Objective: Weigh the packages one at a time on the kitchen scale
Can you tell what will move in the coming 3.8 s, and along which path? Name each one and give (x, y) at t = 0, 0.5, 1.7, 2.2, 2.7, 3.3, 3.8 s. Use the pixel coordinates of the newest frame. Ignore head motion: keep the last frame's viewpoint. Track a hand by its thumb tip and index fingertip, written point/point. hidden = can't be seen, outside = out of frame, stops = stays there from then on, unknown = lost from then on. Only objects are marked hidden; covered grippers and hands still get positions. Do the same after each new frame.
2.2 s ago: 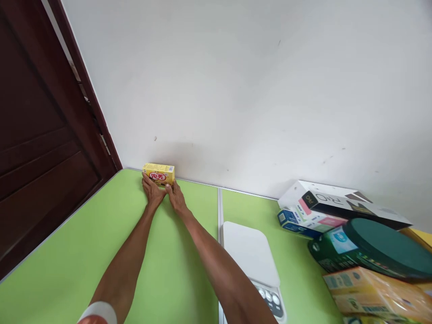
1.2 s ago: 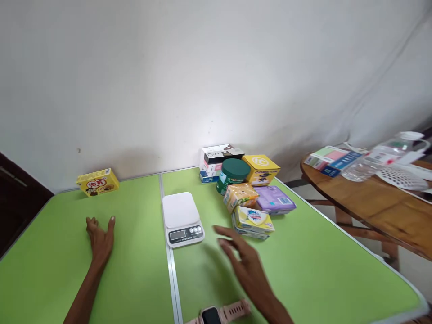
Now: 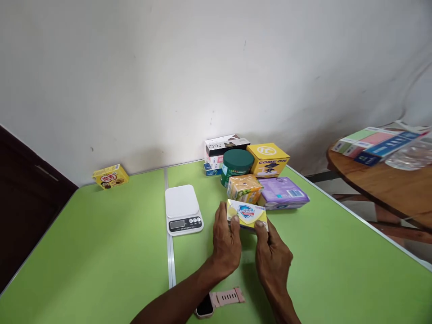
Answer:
yellow and white soap pack: (246, 216) (179, 197) (181, 200) (180, 197) (180, 198) (136, 192) (138, 179)
left hand: (232, 215)/(223, 202) (170, 196)/(171, 190) (151, 203)/(148, 200) (175, 213)/(167, 190) (175, 214)/(171, 198) (135, 200)/(136, 191) (141, 193)/(126, 184)
right hand: (258, 220)/(255, 212) (187, 193)/(185, 188) (204, 195)/(205, 191) (187, 207)/(189, 188) (186, 207)/(187, 197) (145, 197)/(144, 188) (144, 186)/(144, 178)

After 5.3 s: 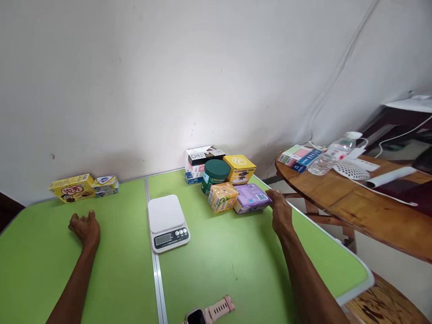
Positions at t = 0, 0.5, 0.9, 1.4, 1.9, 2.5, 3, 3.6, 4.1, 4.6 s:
purple soft packet: (252, 197) (251, 199) (252, 202) (252, 224) (168, 211) (166, 213) (166, 213) (164, 215) (88, 226) (74, 207)
left hand: (95, 209)/(79, 210) (179, 227)/(166, 208) (252, 223)/(238, 205) (257, 275)/(225, 229) (167, 242)/(148, 222) (131, 230)/(134, 225) (149, 235)/(124, 223) (177, 223)/(156, 206) (98, 231)/(66, 227) (88, 210)/(61, 207)
right hand: (276, 187)/(265, 188) (260, 198)/(256, 192) (264, 205)/(259, 200) (270, 241)/(272, 228) (182, 223)/(182, 209) (198, 214)/(196, 209) (198, 213)/(194, 209) (185, 229)/(179, 219) (138, 248)/(132, 232) (170, 243)/(166, 234)

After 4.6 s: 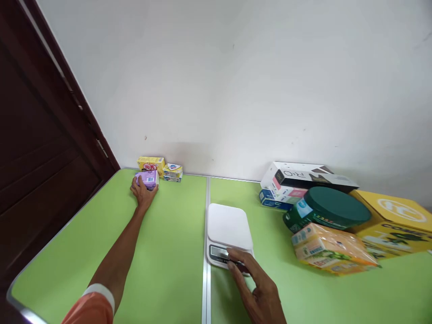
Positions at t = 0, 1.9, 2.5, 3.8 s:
orange tissue pack: (332, 249) (238, 221) (229, 222) (220, 218)
left hand: (156, 185)/(140, 175) (237, 231)/(224, 209) (189, 210)/(188, 199) unknown
right hand: (231, 263)/(227, 250) (257, 240)/(244, 224) (271, 227)/(256, 218) (232, 239)/(228, 220)

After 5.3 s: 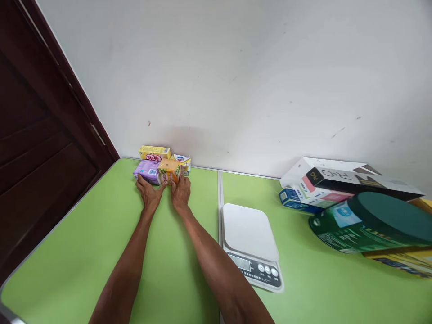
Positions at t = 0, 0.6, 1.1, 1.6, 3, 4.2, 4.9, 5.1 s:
dark green round tub: (371, 225) (371, 225) (371, 225) (352, 215) (255, 213) (249, 213) (253, 214) (193, 200)
left hand: (166, 183)/(138, 174) (161, 184)/(137, 173) (232, 212)/(204, 186) unknown
right hand: (173, 182)/(177, 175) (171, 230)/(177, 204) (382, 262)/(386, 248) (420, 269)/(373, 239) (289, 255)/(286, 224) (313, 245)/(285, 228) (283, 246)/(271, 214) (210, 223)/(208, 197)

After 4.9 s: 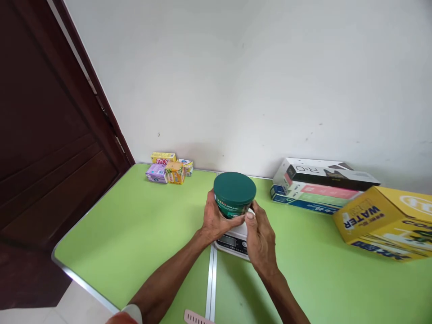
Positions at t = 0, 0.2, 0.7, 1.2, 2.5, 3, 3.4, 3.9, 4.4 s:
dark green round tub: (234, 196) (190, 187) (146, 178) stops
yellow cube-shaped carton: (388, 224) (388, 224) (388, 224) (388, 224) (343, 214) (348, 224) (259, 200) (244, 203) (242, 203)
left hand: (247, 216)/(221, 190) (202, 202)/(183, 187) (156, 186)/(143, 182) (155, 184)/(133, 179) (373, 236)/(314, 191) (347, 251)/(324, 207) (259, 226)/(249, 193) (237, 224)/(223, 187) (205, 202)/(203, 192)
right hand: (248, 212)/(246, 195) (199, 198)/(201, 185) (147, 188)/(155, 181) (157, 203)/(164, 187) outside/(396, 231) (422, 257)/(360, 246) (291, 223)/(274, 222) (285, 225)/(267, 213) (287, 223)/(270, 215)

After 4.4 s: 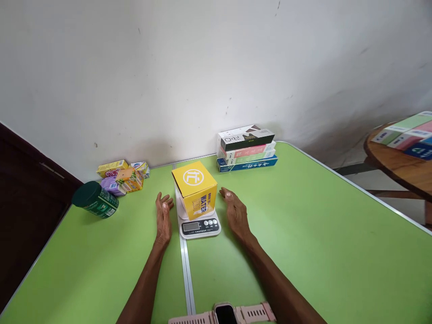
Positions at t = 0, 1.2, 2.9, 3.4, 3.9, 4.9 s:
yellow cube-shaped carton: (195, 189) (147, 192) (115, 195) stops
long black and white R&O box: (248, 138) (248, 138) (248, 138) (248, 138) (246, 138) (190, 200)
left hand: (162, 203)/(161, 193) (157, 206)/(136, 195) (121, 217)/(101, 221) (198, 171)/(182, 160) unknown
right hand: (228, 192)/(219, 189) (154, 205)/(155, 200) (137, 281)/(139, 236) (287, 144)/(286, 138) (277, 129)/(270, 129) (216, 200)/(210, 194)

